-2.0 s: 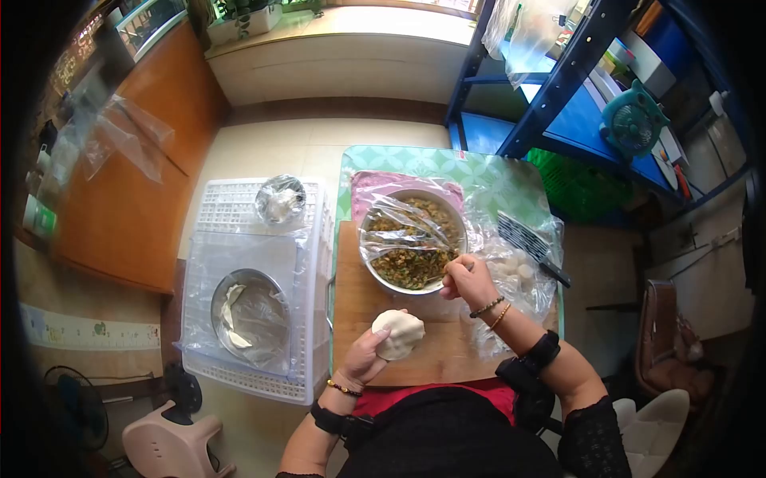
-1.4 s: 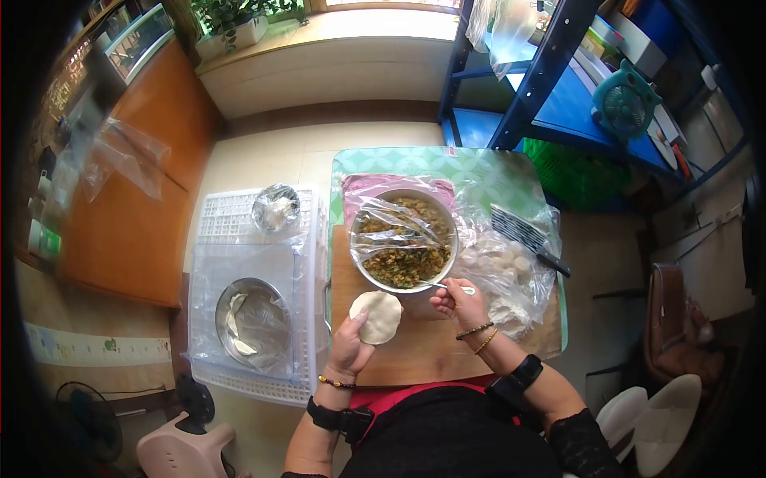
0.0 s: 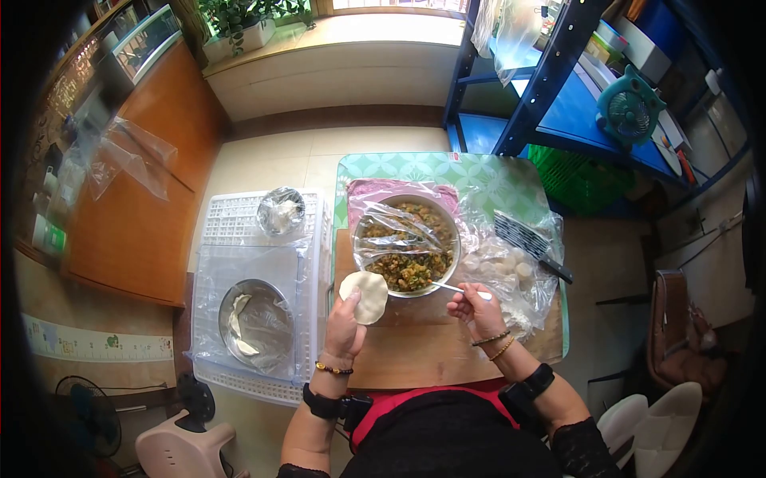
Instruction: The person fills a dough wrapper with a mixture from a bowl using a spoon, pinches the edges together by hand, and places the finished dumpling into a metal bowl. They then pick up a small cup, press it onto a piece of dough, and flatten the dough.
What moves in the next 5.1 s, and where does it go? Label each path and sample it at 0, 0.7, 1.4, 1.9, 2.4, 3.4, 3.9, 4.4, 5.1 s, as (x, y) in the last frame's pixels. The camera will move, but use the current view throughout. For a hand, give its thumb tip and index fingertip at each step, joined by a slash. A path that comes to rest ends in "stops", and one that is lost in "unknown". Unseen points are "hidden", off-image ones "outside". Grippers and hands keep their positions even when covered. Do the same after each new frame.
white dough dumpling wrapper: (364, 296) (393, 298) (396, 300) (392, 302) (392, 302) (393, 310) (386, 309) (377, 301) (380, 305)
metal spoon: (444, 286) (427, 303) (424, 308) (434, 301) (430, 306) (430, 311) (434, 303) (422, 310) (429, 301)
left hand: (355, 289)/(365, 275) (369, 280)/(393, 271) (371, 281)/(400, 274) (364, 283)/(397, 276) (363, 283)/(398, 278) (359, 285)/(406, 285) (350, 288)/(392, 284) (341, 288)/(380, 276) (342, 291)/(382, 281)
right hand: (467, 283)/(460, 286) (437, 318)/(439, 310) (435, 327)/(436, 320) (451, 314)/(447, 308) (447, 321)/(445, 314) (450, 329)/(449, 319) (451, 320)/(451, 311) (435, 320)/(436, 315) (441, 312)/(442, 307)

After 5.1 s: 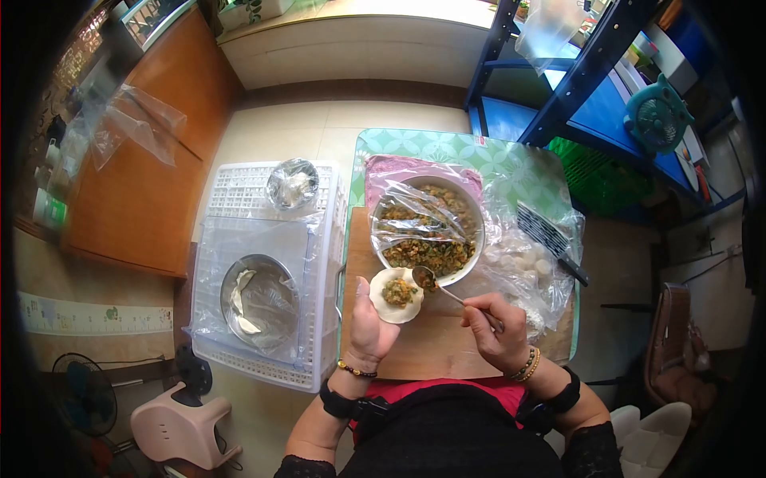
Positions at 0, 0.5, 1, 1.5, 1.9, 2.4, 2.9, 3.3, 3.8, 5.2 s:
white dough dumpling wrapper: (396, 295) (404, 306) (445, 335) (455, 352) (454, 356) (456, 364) (456, 364) (458, 362) (463, 360) (452, 373)
metal spoon: (452, 296) (445, 277) (461, 290) stops
left hand: (356, 277)/(400, 269) (370, 283)/(413, 277) (416, 305)/(459, 309) (437, 327)/(469, 333) (435, 332)/(467, 335) (442, 334)/(472, 346) (445, 335)/(475, 350) (445, 335)/(475, 346) (448, 334)/(478, 344) (459, 347)/(461, 362)
right hand: (466, 310)/(467, 305) (454, 285)/(459, 280) (489, 332)/(493, 320) (473, 342)/(476, 344) (472, 345)/(472, 347) (471, 353)/(473, 349) (471, 353)/(474, 355) (473, 348)/(474, 353) (484, 337)/(477, 345) (463, 360)/(469, 352)

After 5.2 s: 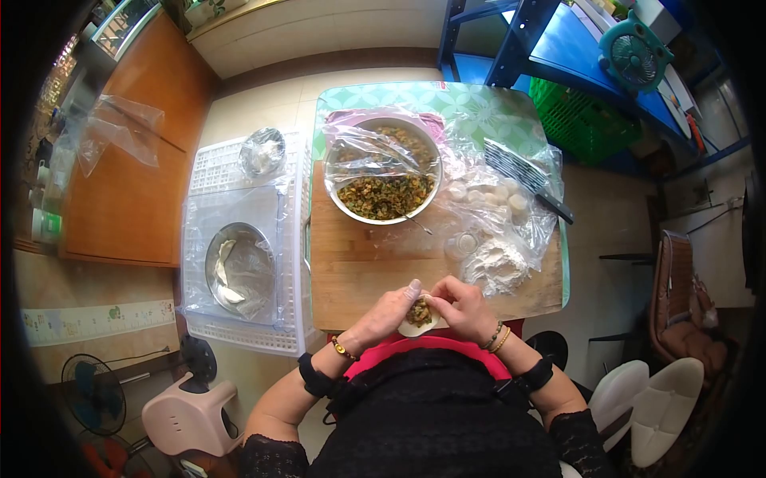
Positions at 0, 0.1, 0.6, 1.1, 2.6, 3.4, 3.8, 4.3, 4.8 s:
white dough dumpling wrapper: (418, 315) (418, 312) (421, 315) (420, 314) (425, 319) (421, 309) (415, 294) (420, 302) (424, 302)
left hand: (419, 284)/(430, 304) (408, 275)/(433, 302) (405, 277)/(441, 304) (402, 277)/(436, 301) (412, 281)/(446, 307) (402, 275)/(438, 288) (399, 270)/(424, 274) (407, 278)/(435, 284) (432, 314)/(437, 291)
right hand: (429, 300)/(436, 292) (430, 298)/(435, 295) (435, 294)/(435, 298) (433, 298)/(434, 299) (428, 299)/(430, 299) (435, 293)/(438, 295) (443, 314)/(432, 302) (431, 316)/(432, 309) (434, 308)/(439, 291)

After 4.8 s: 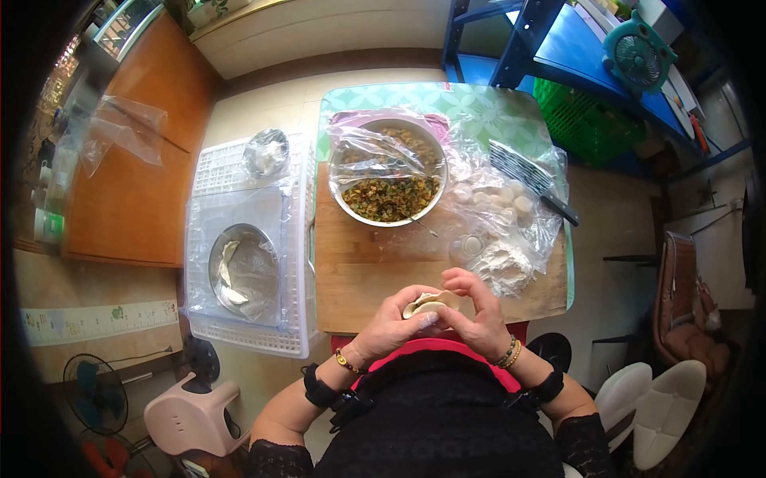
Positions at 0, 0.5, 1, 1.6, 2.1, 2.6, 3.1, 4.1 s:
left hand: (437, 317)/(442, 294) (429, 306)/(437, 292) (433, 315)/(442, 295) (435, 324)/(446, 302) (441, 327)/(445, 282) (444, 323)/(450, 292) (444, 325)/(456, 309) (438, 327)/(448, 318)

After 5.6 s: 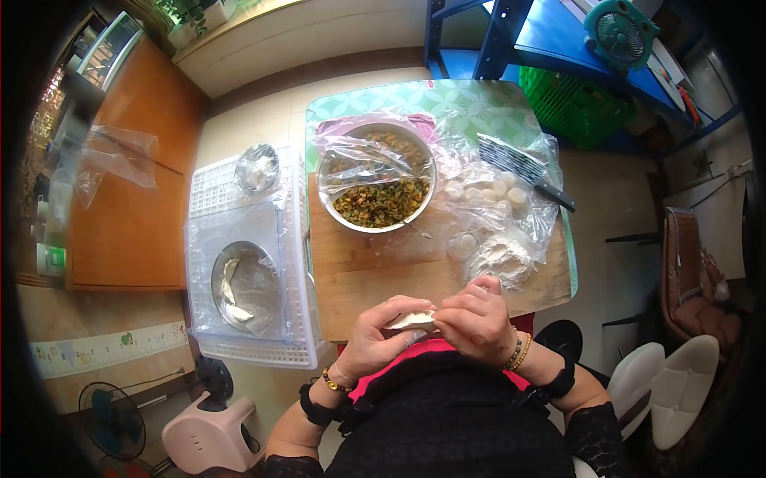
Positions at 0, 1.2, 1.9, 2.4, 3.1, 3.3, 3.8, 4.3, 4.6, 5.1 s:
white dough dumpling wrapper: (413, 321) (414, 326) (406, 318) (400, 318) (402, 327) (358, 314) (232, 329) (256, 313) stops
left hand: (419, 333)/(429, 306) (429, 335)/(438, 303) (414, 326)/(421, 297) (399, 328)/(405, 305) (414, 338)/(417, 314) (365, 319)/(366, 306) (230, 326)/(229, 324) (254, 308)/(255, 310) (257, 306)/(257, 309) (257, 312)/(259, 315)
right hand: (438, 323)/(439, 316) (425, 329)/(429, 318) (418, 321)/(417, 304) (428, 329)/(427, 320) (419, 328)/(417, 318) (418, 321)/(411, 297) (405, 317)/(397, 303) (395, 312)/(389, 301) (395, 308)/(391, 300) (398, 298)/(394, 290)

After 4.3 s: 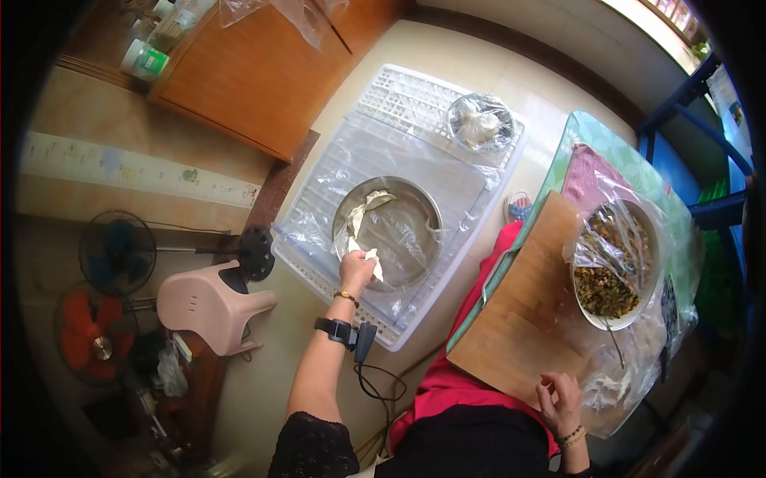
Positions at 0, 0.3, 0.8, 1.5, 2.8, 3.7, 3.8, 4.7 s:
left hand: (376, 258)/(373, 258) (382, 260)/(378, 261) (377, 266)/(377, 269) (368, 267)/(361, 275) (346, 258)/(353, 248) (559, 386)/(562, 381) (562, 388)/(564, 383) (552, 382)/(553, 377)

